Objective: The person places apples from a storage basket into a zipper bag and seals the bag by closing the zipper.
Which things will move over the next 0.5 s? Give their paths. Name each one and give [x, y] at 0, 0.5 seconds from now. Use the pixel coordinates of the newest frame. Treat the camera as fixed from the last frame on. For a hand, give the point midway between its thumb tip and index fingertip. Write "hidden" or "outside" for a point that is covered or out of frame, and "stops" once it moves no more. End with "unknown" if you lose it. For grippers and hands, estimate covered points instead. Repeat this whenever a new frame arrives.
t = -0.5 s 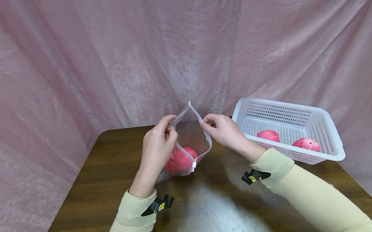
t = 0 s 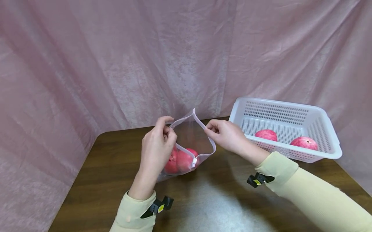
right hand: [204, 132] [214, 139]

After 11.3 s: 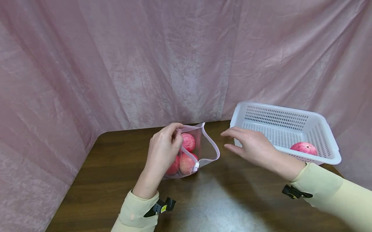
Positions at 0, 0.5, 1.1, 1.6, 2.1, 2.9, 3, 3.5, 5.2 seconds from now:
right hand: [222, 141] [231, 137] [241, 134] [250, 132] [260, 130] [275, 131] [278, 132] [286, 134] unknown

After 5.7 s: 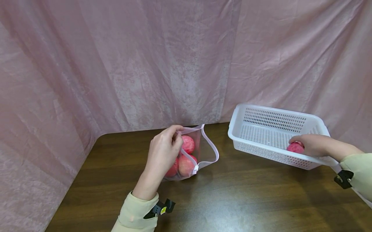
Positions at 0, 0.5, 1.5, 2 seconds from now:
red apple: hidden [293, 145] [276, 128] [267, 124]

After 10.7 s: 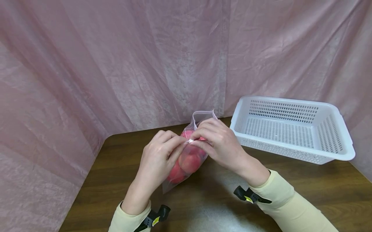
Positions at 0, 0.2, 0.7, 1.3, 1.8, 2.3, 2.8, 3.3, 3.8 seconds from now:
translucent zipper bag: [189, 153] [189, 153] [189, 154] [188, 153] [188, 153] [187, 154] [186, 155] [186, 159] [185, 160]
left hand: [185, 144] [185, 144] [182, 142] [179, 140] [176, 139] [172, 137] [172, 138] [180, 145] [180, 145]

